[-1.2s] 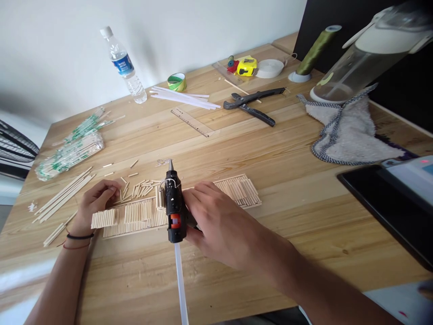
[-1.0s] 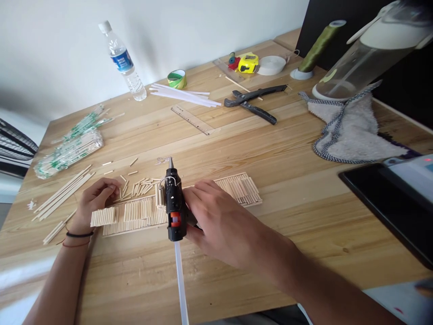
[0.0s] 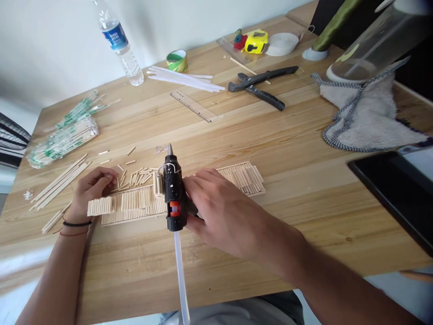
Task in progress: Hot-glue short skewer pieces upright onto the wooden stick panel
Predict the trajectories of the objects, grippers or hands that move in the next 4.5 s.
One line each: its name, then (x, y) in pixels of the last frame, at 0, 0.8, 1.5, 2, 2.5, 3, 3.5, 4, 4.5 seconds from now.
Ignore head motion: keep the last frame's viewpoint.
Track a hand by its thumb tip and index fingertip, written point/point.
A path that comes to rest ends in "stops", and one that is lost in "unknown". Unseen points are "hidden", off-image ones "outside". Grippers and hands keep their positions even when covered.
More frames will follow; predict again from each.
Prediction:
right hand: (180, 209)/(180, 204) (180, 207)/(177, 205) (184, 207)/(178, 206) (182, 209)/(178, 206) (182, 208)/(177, 205) (177, 217)/(178, 208) (177, 213)/(177, 206) stops

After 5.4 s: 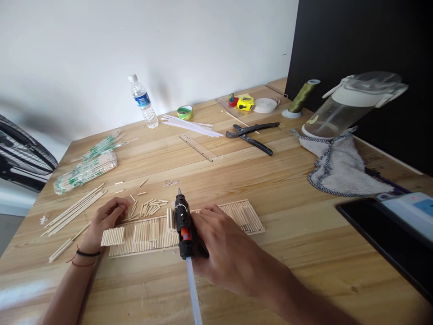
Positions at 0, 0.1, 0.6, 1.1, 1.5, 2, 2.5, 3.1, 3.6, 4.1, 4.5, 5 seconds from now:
black hot glue gun: (183, 226) (184, 225) (185, 226) (185, 225) (190, 221) (190, 220) (189, 225) (197, 219) (213, 207) (225, 213) (224, 218) (219, 223)
left hand: (128, 205)/(130, 205) (127, 204)/(130, 205) (127, 203)/(129, 205) (127, 203)/(129, 205) (125, 202)/(129, 203) (113, 195)/(120, 197) (160, 235)/(156, 208) (170, 229)/(169, 213) (169, 228)/(171, 214) (172, 231)/(171, 213) (170, 230)/(171, 209) (169, 229)/(164, 200)
right hand: (189, 250)/(189, 245) (191, 249)/(189, 245) (192, 246)/(183, 243) (194, 247)/(187, 243) (194, 241)/(189, 236) (194, 238)/(188, 233) (194, 247)/(194, 243) (187, 233)/(194, 239) (195, 213)/(200, 223) (219, 225)/(214, 232) (224, 222)/(209, 207) (219, 226)/(205, 222)

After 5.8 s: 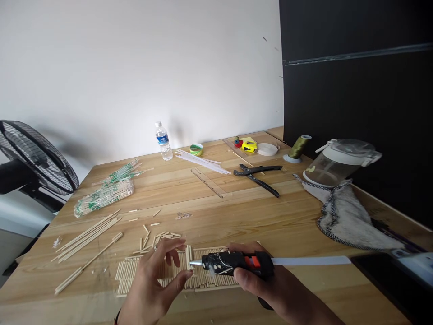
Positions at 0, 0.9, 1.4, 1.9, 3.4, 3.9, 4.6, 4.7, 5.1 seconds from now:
black hot glue gun: (237, 264) (236, 257) (236, 258) (236, 263) (238, 255) stops
left hand: (187, 267)/(186, 244) (188, 266)/(188, 245) (187, 267)/(185, 243) (147, 228)/(150, 222) (140, 237)/(139, 240) (136, 240)/(138, 239) (137, 236)/(134, 242) (136, 236)/(132, 243) (138, 238)/(137, 240)
right hand: (232, 267)/(223, 258) (231, 258)/(219, 250) (230, 258)/(222, 266) (233, 265)/(226, 277) (233, 254)/(241, 273) (232, 254)/(240, 272) (231, 250)/(241, 270) stops

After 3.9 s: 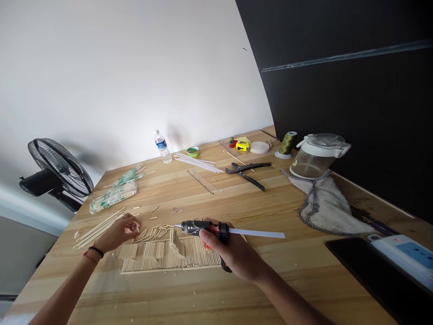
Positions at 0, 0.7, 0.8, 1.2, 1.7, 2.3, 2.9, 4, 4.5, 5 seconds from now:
left hand: (138, 230)/(140, 230) (139, 227)/(137, 232) (138, 227)/(135, 233) (140, 228)/(140, 231) (138, 225)/(139, 223) (141, 226)/(139, 228) (156, 230)/(150, 226) (156, 229)/(157, 224) (146, 228)/(150, 228) (141, 236)/(146, 235)
right hand: (199, 229)/(209, 245) (199, 227)/(210, 244) (198, 227)/(211, 244) (199, 226)/(210, 243) (198, 227)/(210, 244) (198, 227)/(208, 243) (200, 224)/(210, 241) (204, 219)/(203, 237) (203, 219)/(206, 240) (200, 222)/(210, 241)

